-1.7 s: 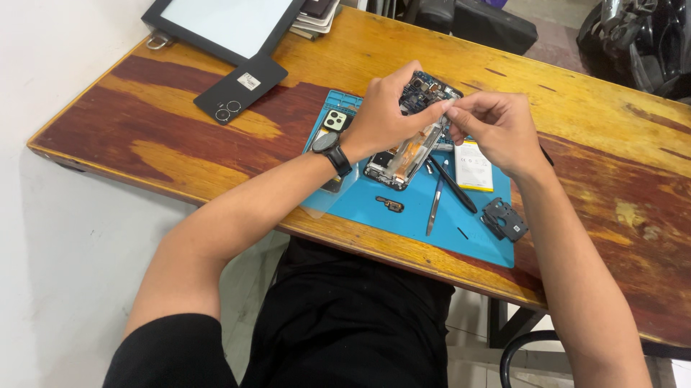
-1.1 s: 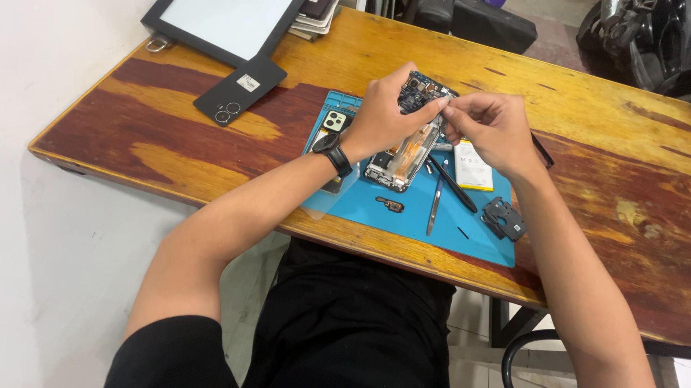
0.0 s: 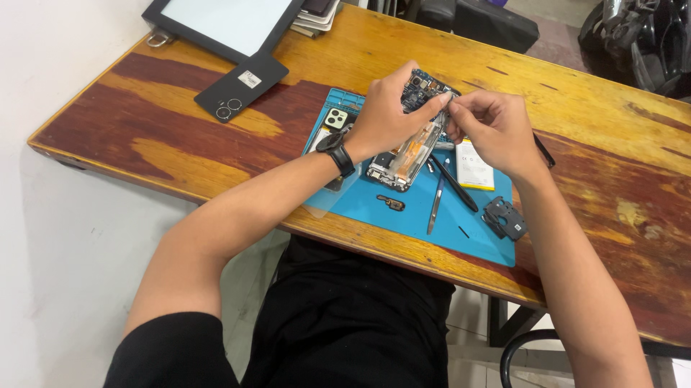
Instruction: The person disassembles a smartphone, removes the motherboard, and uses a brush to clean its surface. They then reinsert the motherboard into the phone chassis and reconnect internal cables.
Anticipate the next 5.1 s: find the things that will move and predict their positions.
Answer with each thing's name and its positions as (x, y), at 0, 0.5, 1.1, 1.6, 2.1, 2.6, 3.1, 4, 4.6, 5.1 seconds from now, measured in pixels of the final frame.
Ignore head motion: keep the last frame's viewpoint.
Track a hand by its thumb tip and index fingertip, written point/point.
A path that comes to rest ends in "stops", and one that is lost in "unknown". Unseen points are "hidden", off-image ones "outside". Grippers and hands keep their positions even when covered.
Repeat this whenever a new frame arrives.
smartphone motherboard: (429, 92) (428, 93) (430, 93) (431, 94) (429, 92) (432, 95) (431, 104) (421, 101) (425, 105) (423, 109)
left hand: (446, 98)/(422, 96) (447, 99)/(424, 95) (448, 102)/(424, 97) (447, 103)/(425, 96) (446, 101)/(424, 95) (449, 107)/(428, 98) (448, 111)/(440, 112) (439, 99)/(436, 103) (442, 99)/(435, 111) (442, 101)/(443, 99)
right hand: (453, 108)/(446, 113) (454, 109)/(448, 115) (454, 110)/(449, 119) (454, 110)/(448, 117) (454, 107)/(447, 116) (453, 116)/(448, 128) (452, 122)/(450, 132) (446, 120)/(445, 112) (454, 114)/(453, 108) (452, 109)/(452, 101)

